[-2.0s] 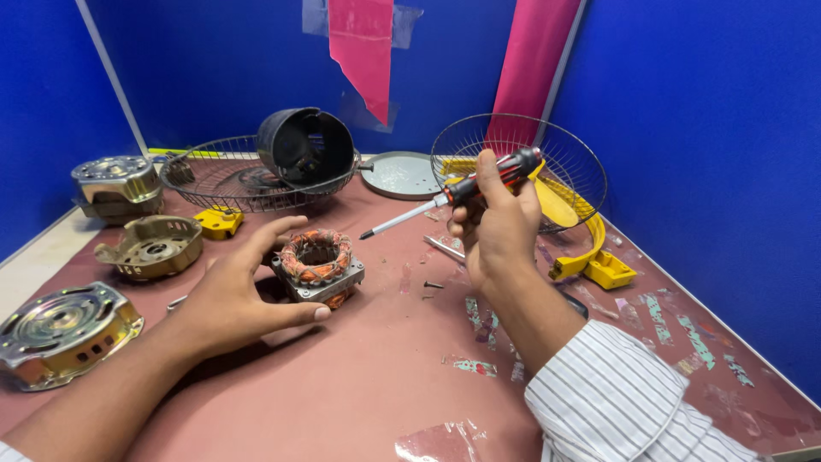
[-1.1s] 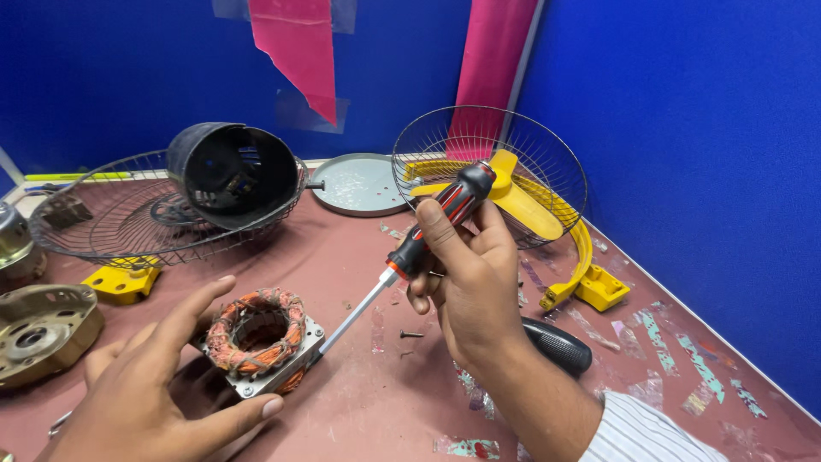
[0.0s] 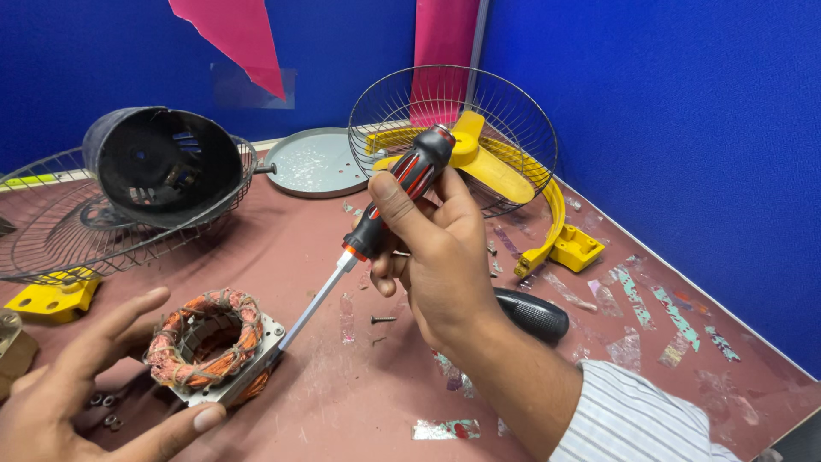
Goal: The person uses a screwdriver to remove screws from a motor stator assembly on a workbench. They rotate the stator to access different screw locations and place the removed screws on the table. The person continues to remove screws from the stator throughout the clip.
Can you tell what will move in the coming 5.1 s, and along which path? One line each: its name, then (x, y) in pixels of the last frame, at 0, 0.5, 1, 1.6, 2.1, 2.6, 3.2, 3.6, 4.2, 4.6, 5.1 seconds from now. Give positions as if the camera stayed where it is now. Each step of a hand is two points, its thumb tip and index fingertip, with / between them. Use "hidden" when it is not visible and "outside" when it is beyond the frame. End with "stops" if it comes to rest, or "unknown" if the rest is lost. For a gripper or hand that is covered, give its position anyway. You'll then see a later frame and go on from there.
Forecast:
red and black screwdriver: (369, 232) (358, 247) (361, 247) (354, 254) (361, 244) (358, 251) (357, 245) (361, 240) (387, 211) (353, 237) (348, 244)
left hand: (209, 405)/(149, 293) (197, 404)/(196, 358) (194, 402)/(166, 326) (182, 403)/(179, 321) (187, 411)/(178, 329) (202, 418)/(209, 365) (190, 410)/(192, 369) (209, 403)/(86, 270) (227, 422)/(114, 285) (240, 427)/(118, 275) (244, 426)/(134, 280)
right hand: (383, 174)/(391, 182) (368, 194)/(380, 191) (371, 186)/(381, 191) (355, 199)/(373, 191) (366, 190)/(387, 189) (361, 196)/(382, 190) (366, 187)/(379, 188) (372, 184)/(383, 188) (420, 152)/(420, 168) (361, 185)/(389, 173) (350, 193)/(382, 173)

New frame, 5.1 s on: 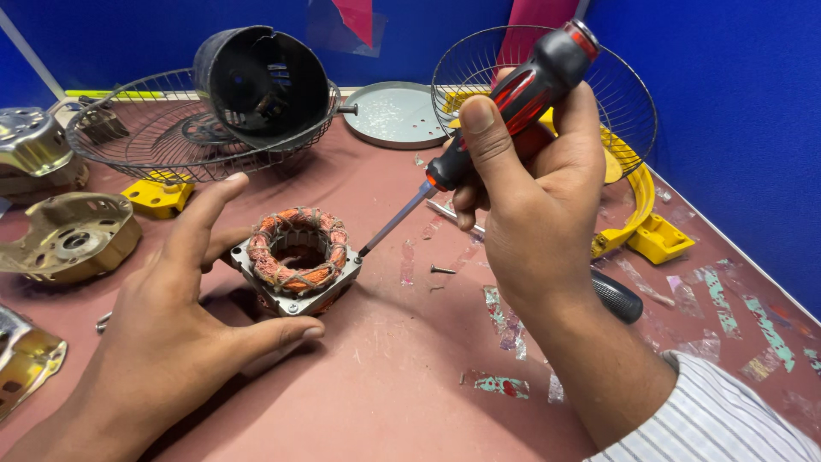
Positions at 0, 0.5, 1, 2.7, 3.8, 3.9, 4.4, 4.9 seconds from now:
red and black screwdriver: (455, 163) (446, 168) (493, 146) (458, 177) (460, 173) (458, 173) (453, 173) (427, 192)
motor stator with copper windings: (299, 261) (303, 258) (292, 260) (293, 262) (293, 262) (293, 262) (291, 262) (321, 246)
long metal screw: hidden hidden hidden (124, 303) (204, 295) (217, 304) hidden hidden
left hand: (314, 333)/(232, 174) (318, 330)/(250, 181) (291, 323)/(226, 179) (105, 229)/(70, 191) (195, 284)/(204, 251) (203, 294)/(220, 271) (280, 324)/(237, 173) (336, 313)/(284, 231)
right hand: (476, 102)/(505, 90) (449, 111)/(500, 98) (540, 73)/(537, 106) (494, 99)/(497, 96) (503, 98)/(506, 104) (504, 94)/(503, 109) (498, 88)/(497, 101) (479, 151)/(476, 135)

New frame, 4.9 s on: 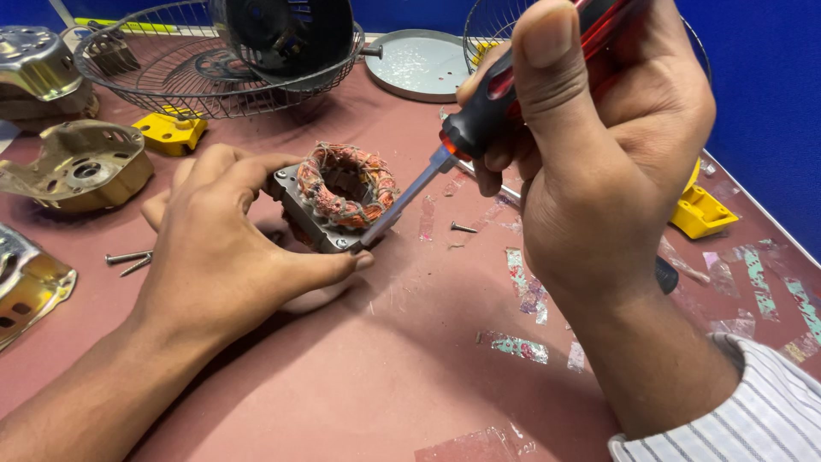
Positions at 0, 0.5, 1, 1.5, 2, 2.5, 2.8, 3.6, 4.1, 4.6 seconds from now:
red and black screwdriver: (480, 123) (466, 123) (469, 124) (456, 118) (464, 135) (468, 124) (463, 117) (475, 104) (454, 108) (445, 96)
motor stator with copper windings: (339, 196) (337, 195) (338, 195) (330, 193) (329, 192) (330, 194) (325, 196) (319, 198) (317, 197) (300, 198)
left hand: (352, 267)/(301, 176) (349, 269)/(297, 176) (341, 268)/(302, 175) (340, 262)/(303, 167) (339, 263)/(298, 166) (339, 269)/(293, 167) (335, 268)/(286, 166) (334, 267)/(276, 183) (337, 268)/(267, 173) (322, 270)/(266, 181)
right hand: (560, 66)/(544, 59) (554, 87)/(534, 58) (629, 25)/(552, 38) (639, 26)/(628, 4) (702, 3)/(632, 28) (623, 9)/outside (616, 22)/outside (509, 66)/outside (476, 99)/outside (454, 106)/outside

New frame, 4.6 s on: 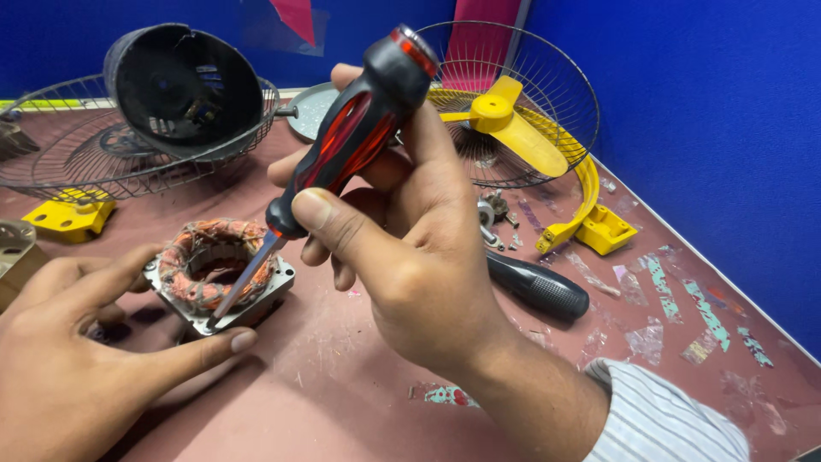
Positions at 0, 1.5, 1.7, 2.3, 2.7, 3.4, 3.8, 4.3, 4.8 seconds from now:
red and black screwdriver: (308, 193) (317, 205) (312, 205) (315, 200) (310, 192) (379, 158) (361, 166) (358, 164) (357, 171)
motor stator with copper windings: (221, 275) (228, 274) (226, 273) (226, 270) (224, 267) (227, 288) (229, 289) (232, 288) (236, 291)
left hand: (244, 348)/(180, 265) (238, 349)/(183, 276) (237, 334)/(171, 238) (227, 332)/(148, 275) (225, 327)/(151, 257) (213, 360)/(187, 245) (210, 360)/(186, 240) stops
right hand: (313, 203)/(349, 79) (324, 211)/(361, 102) (319, 214)/(356, 98) (319, 208)/(358, 93) (322, 198)/(363, 94) (403, 125)/(437, 89) (382, 141)/(425, 78) (378, 146)/(416, 78) (348, 158)/(429, 87)

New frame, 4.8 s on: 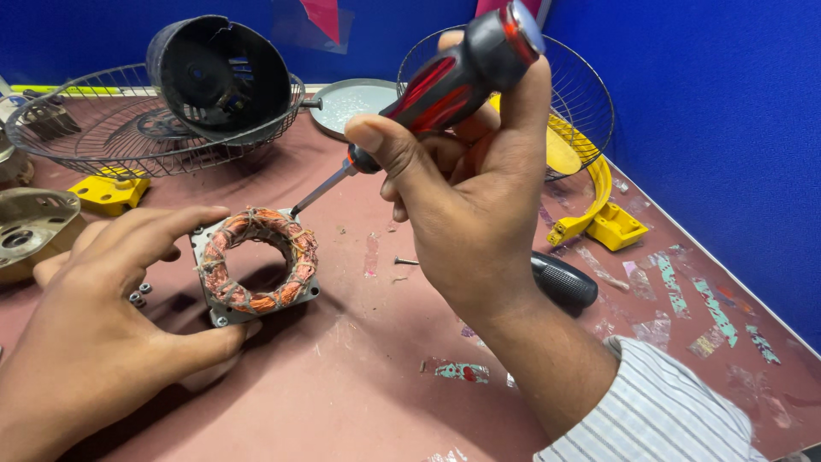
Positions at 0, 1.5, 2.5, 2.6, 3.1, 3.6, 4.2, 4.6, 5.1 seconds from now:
red and black screwdriver: (380, 144) (382, 150) (387, 143) (390, 141) (394, 135) (403, 143) (402, 137) (406, 127) (364, 136)
motor stator with copper windings: (257, 264) (260, 261) (259, 264) (261, 261) (265, 261) (264, 263) (245, 264) (244, 263) (236, 256)
left hand: (231, 335)/(213, 213) (245, 336)/(211, 207) (250, 334)/(217, 215) (247, 334)/(219, 218) (251, 331)/(217, 211) (245, 332)/(219, 216) (236, 341)/(200, 215) (233, 338)/(187, 202) (241, 319)/(185, 211)
right hand: (372, 131)/(452, 62) (460, 105)/(502, 31) (407, 136)/(503, 43) (408, 130)/(501, 43) (396, 117)/(463, 69) (429, 98)/(467, 73) (436, 91)/(474, 80) (450, 95)/(490, 69) (420, 108)/(457, 78)

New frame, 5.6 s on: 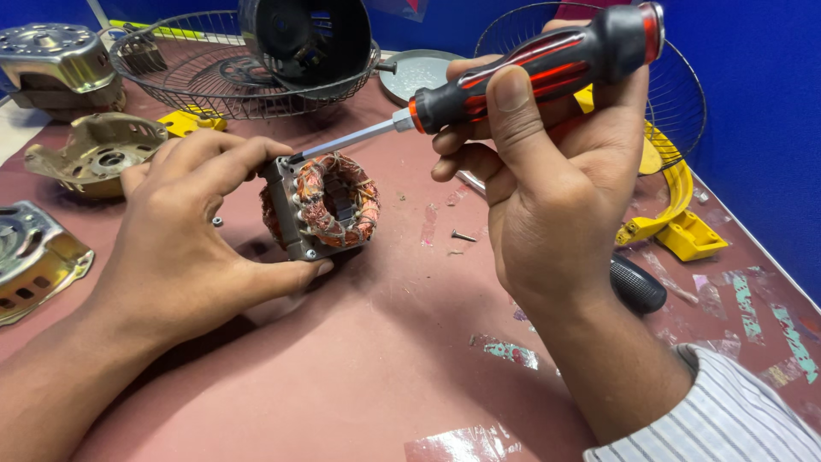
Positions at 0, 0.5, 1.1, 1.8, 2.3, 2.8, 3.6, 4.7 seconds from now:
red and black screwdriver: (449, 104) (451, 106) (436, 98) (436, 91) (444, 94) (449, 92) (453, 86) (453, 97)
left hand: (304, 276)/(283, 161) (306, 279)/(285, 161) (309, 274)/(284, 155) (304, 274)/(222, 78) (305, 276)/(229, 80) (307, 275)/(245, 84) (300, 279)/(258, 109) (291, 288)/(275, 159)
right hand: (516, 75)/(560, 32) (502, 81)/(576, 29) (563, 47)/outside (522, 50)/(578, 23) (595, 29)/outside (564, 44)/outside (586, 33)/outside (543, 77)/(574, 38)

